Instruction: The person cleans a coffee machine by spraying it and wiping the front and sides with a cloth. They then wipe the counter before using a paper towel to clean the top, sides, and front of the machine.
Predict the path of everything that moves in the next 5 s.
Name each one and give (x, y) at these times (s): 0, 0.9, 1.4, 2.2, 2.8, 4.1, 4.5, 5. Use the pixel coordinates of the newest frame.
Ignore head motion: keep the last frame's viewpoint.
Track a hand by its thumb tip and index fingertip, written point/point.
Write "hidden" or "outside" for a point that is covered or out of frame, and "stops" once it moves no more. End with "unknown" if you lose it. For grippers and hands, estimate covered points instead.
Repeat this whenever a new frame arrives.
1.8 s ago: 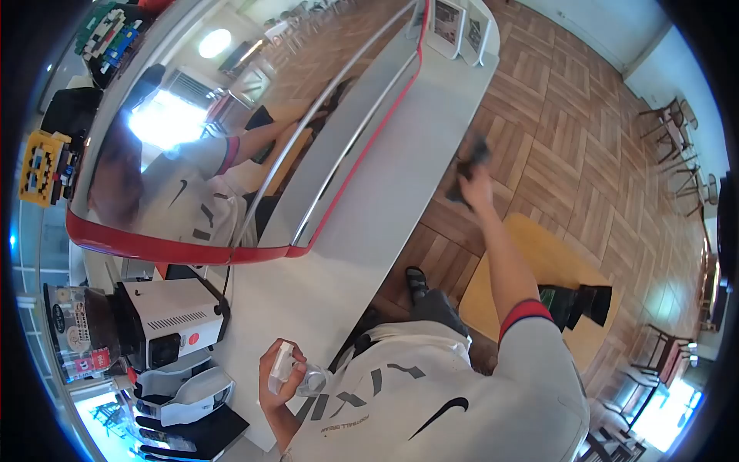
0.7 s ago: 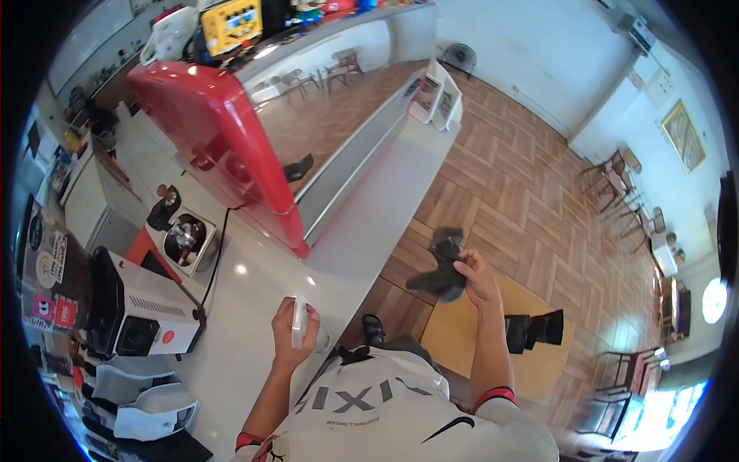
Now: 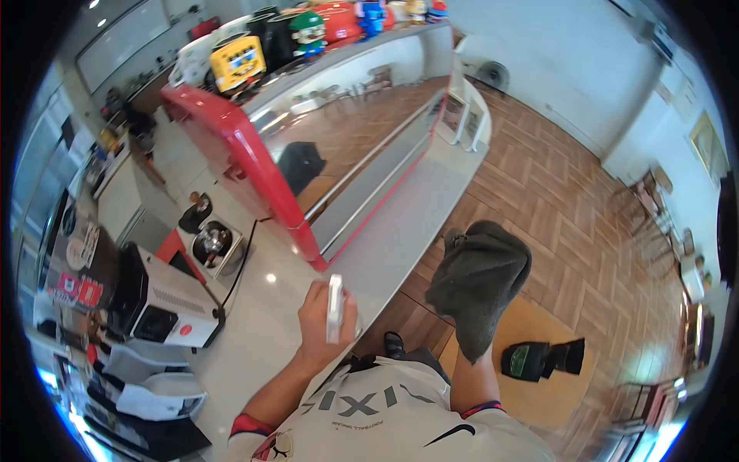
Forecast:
dark grey cleaning cloth: (479, 277) (409, 147) (364, 170) (320, 188) (250, 182) (241, 181) (201, 125) (223, 160)
clear spray bottle with white trigger: (338, 314) (348, 299) (297, 353) (279, 361) (253, 372) (258, 379) (274, 377) (256, 379)
left hand: (350, 297)/(346, 299) (354, 282)/(350, 283) (289, 337)/(288, 340) (274, 343)/(273, 344) (257, 360)/(254, 359) (262, 371)/(252, 365) (272, 368)/(268, 365) (260, 372)/(250, 368)
right hand: (487, 259)/(489, 240) (385, 163)/(383, 157) (327, 180)/(334, 155) (269, 217)/(272, 190) (252, 209)/(227, 169) (237, 203)/(236, 181) (190, 131)/(180, 114) (223, 169)/(213, 153)

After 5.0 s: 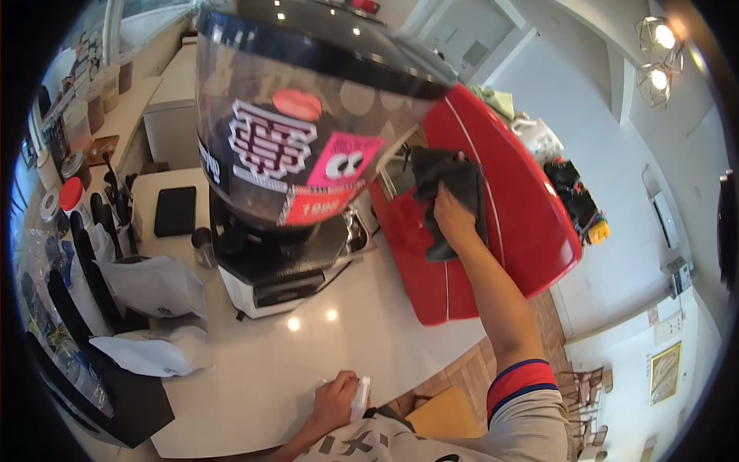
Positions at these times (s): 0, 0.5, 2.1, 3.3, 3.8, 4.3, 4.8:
dark grey cleaning cloth: (448, 194) (452, 264) (502, 299) (495, 293) (512, 281) (548, 259) (565, 245)
clear spray bottle with white trigger: (356, 398) (358, 399) (458, 378) (480, 375) (477, 372) (495, 354) (501, 350)
left hand: (365, 394)/(355, 386) (365, 392)/(356, 384) (460, 371)/(457, 369) (482, 367)/(480, 366) (478, 361)/(476, 362) (495, 346)/(493, 345) (502, 341)/(497, 342)
right hand: (442, 200)/(443, 179) (437, 260)/(435, 240) (498, 293)/(505, 288) (484, 289)/(502, 278) (501, 285)/(511, 269) (541, 266)/(550, 251) (561, 246)/(565, 237)

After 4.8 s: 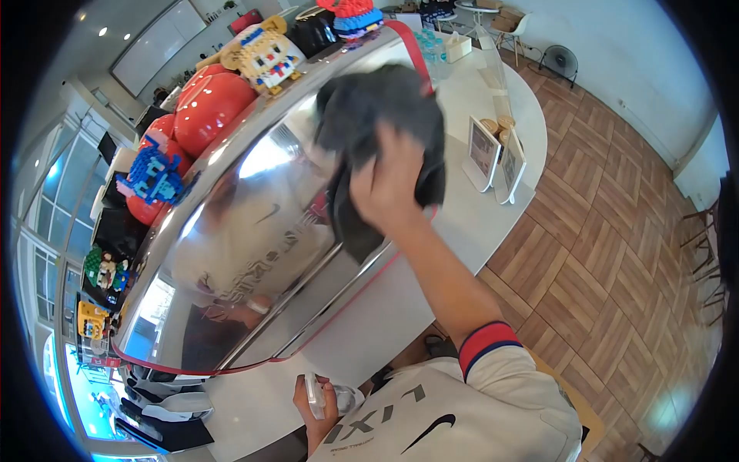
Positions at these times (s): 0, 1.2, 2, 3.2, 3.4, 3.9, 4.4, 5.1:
dark grey cleaning cloth: (381, 139) (424, 222) (408, 242) (431, 217) (371, 286) (306, 385) (317, 378) (262, 316)
clear spray bottle with white trigger: (328, 397) (338, 399) (341, 357) (277, 425) (277, 424) (249, 437) (248, 441) (251, 458)
left hand: (329, 384)/(325, 384) (336, 387)/(333, 387) (350, 350)/(345, 348) (274, 415)/(273, 414) (273, 415)/(273, 415) (245, 430)/(244, 429) (246, 434)/(245, 433) (248, 452)/(249, 453)
right hand: (354, 162)/(370, 124) (453, 201)/(426, 199) (427, 230)/(411, 220) (450, 205)/(432, 195) (392, 268)/(368, 260) (316, 373)/(300, 365) (345, 363)/(355, 343) (255, 321)/(254, 301)

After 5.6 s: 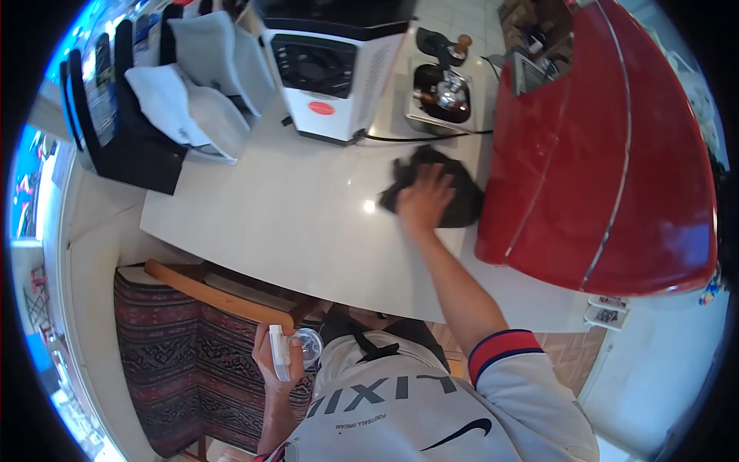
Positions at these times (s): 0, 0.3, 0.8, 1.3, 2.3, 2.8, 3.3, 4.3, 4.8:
dark grey cleaning cloth: (432, 189) (403, 261) (389, 239) (442, 290) (491, 283) (560, 307) (574, 303) (539, 305) (466, 295)
clear spray bottle with white trigger: (292, 350) (327, 337) (403, 347) (369, 356) (429, 360) (511, 356) (543, 353) (527, 363) (433, 358)
left hand: (295, 339)/(290, 334) (331, 325)/(325, 321) (415, 338)/(406, 324) (378, 344)/(367, 337) (443, 350)/(431, 343) (521, 352)/(510, 345) (548, 349)/(541, 342) (531, 360)/(531, 354) (446, 350)/(445, 346)
right hand: (406, 190)/(424, 165) (384, 283)/(390, 251) (369, 261)/(370, 230) (423, 304)/(444, 276) (466, 268)/(494, 253) (558, 290)/(570, 293) (572, 288)/(582, 286) (524, 312)/(534, 293) (450, 303)/(464, 278)

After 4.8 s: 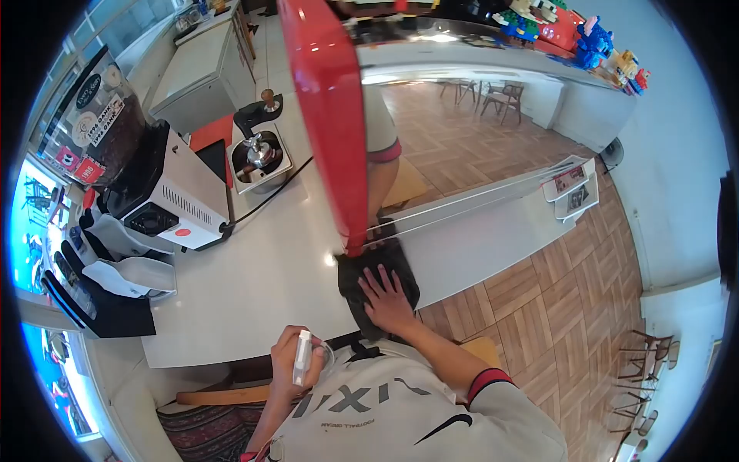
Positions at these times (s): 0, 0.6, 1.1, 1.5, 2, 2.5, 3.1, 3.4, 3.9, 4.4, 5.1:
dark grey cleaning cloth: (379, 289) (406, 285) (383, 287) (381, 287) (386, 289) (353, 290) (363, 303) (471, 246) (518, 213) (506, 227) (506, 227)
clear spray bottle with white trigger: (309, 358) (271, 303) (275, 297) (277, 294) (278, 294) (265, 299) (279, 331) (343, 334) (487, 290) (504, 276) (573, 257)
left hand: (319, 348)/(317, 344) (271, 288)/(270, 287) (280, 282)/(272, 275) (282, 282)/(271, 272) (282, 282)/(273, 270) (267, 286)/(260, 276) (276, 316)/(266, 301) (346, 321)/(338, 309) (490, 283)/(483, 272) (507, 267)/(503, 260) (572, 250)/(569, 244)
right hand: (368, 303)/(365, 276) (398, 296)/(406, 271) (374, 295)/(377, 271) (353, 300)/(357, 273) (364, 297)/(367, 270) (342, 318)/(337, 294) (359, 318)/(348, 290) (446, 229)/(464, 217) (502, 212)/(513, 195) (568, 206)/(568, 198) (586, 171)/(585, 167)

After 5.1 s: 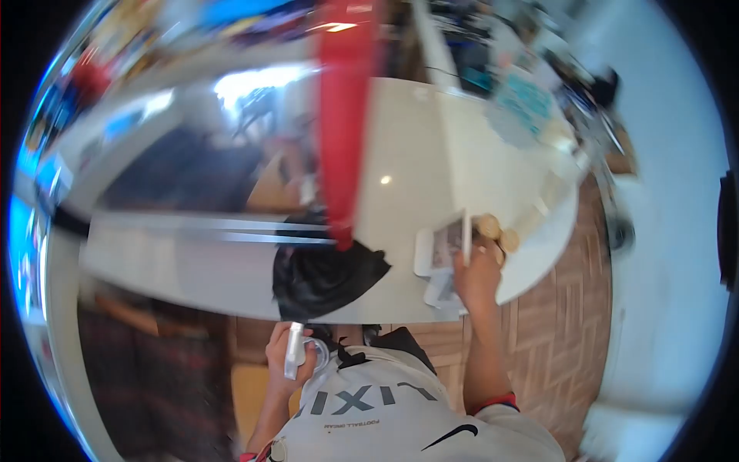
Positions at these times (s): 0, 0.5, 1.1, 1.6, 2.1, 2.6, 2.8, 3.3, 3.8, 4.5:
dark grey cleaning cloth: (323, 277) (323, 277) (323, 277) (323, 277) (323, 277) (324, 277) (327, 280) (407, 180) (372, 153) (388, 277)
clear spray bottle with white trigger: (303, 352) (333, 442) outside outside outside outside (359, 433) (361, 377) (361, 392) (365, 449)
pair of white photo display stands: (448, 256) (399, 334) (319, 425) (320, 423) (316, 434) (311, 435) (311, 435) (311, 435) (311, 435) hidden
left hand: (310, 344)/(308, 334) (335, 436)/(321, 434) outside outside outside outside (359, 428)/(353, 424) (362, 370)/(356, 364) (362, 386)/(355, 380) (366, 445)/(362, 439)
right hand: (462, 252)/(469, 246) (396, 351)/(390, 342) (313, 447)/(313, 441) (319, 455)/(315, 447) (318, 458)/(310, 449) (306, 298)/(309, 271) (306, 306)/(300, 272) (387, 180)/(399, 159) (342, 162)/(342, 142) (373, 301)/(365, 282)

